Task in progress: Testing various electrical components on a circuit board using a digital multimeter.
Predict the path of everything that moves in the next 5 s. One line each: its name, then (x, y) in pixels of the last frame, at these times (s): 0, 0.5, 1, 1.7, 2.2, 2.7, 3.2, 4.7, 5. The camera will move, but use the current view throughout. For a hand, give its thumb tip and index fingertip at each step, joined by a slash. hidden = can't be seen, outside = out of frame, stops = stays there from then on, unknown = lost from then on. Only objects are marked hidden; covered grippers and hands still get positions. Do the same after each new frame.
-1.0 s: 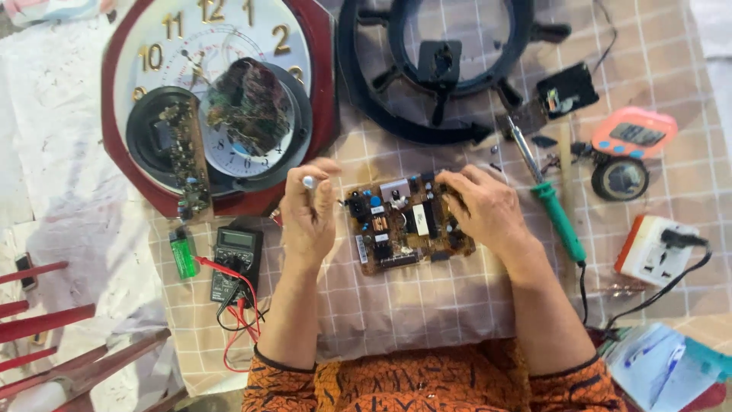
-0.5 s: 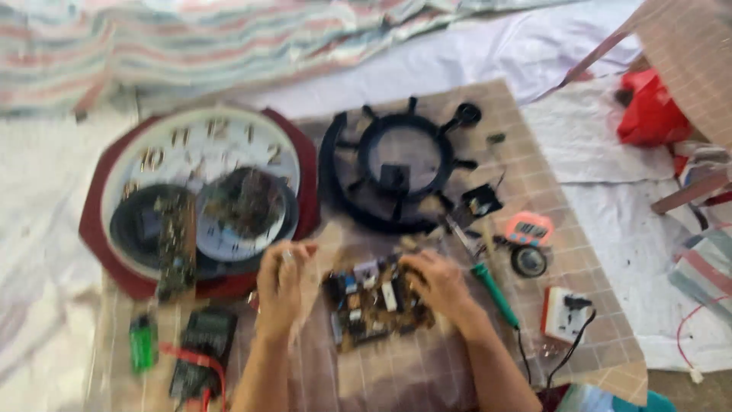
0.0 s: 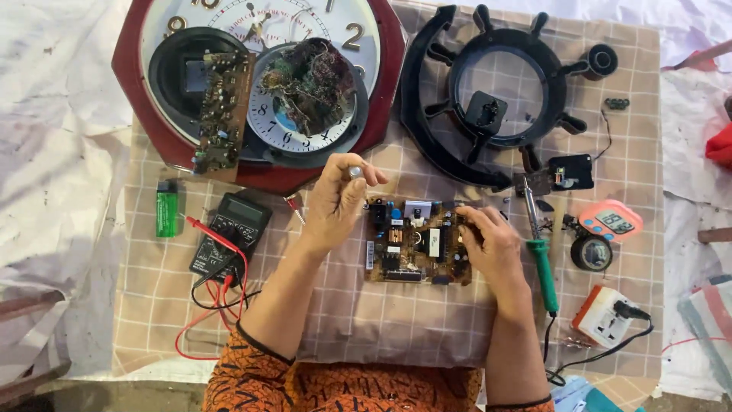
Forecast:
small screwdriver with silver cap: (355, 174) (364, 180) (352, 177) (369, 189) (364, 183) (357, 189) (368, 190) (365, 184) (362, 190)
left hand: (365, 180)/(369, 171) (381, 186)/(377, 179) (371, 179)/(360, 172) (373, 193)/(390, 185) (377, 185)/(385, 165) (394, 193)/(388, 191) (394, 199)/(387, 191) (363, 194)/(388, 167) (391, 195)/(375, 187)

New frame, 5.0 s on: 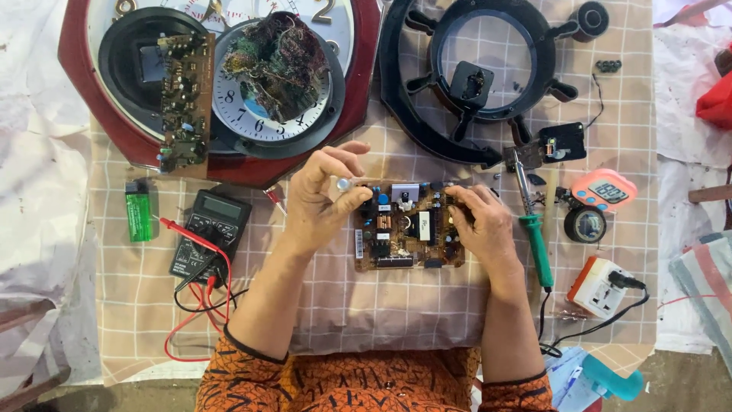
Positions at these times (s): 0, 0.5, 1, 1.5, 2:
left hand: (375, 189)/(357, 181) (374, 187)/(356, 175) (371, 191)/(362, 178) (362, 185)/(375, 167) (380, 186)/(373, 169)

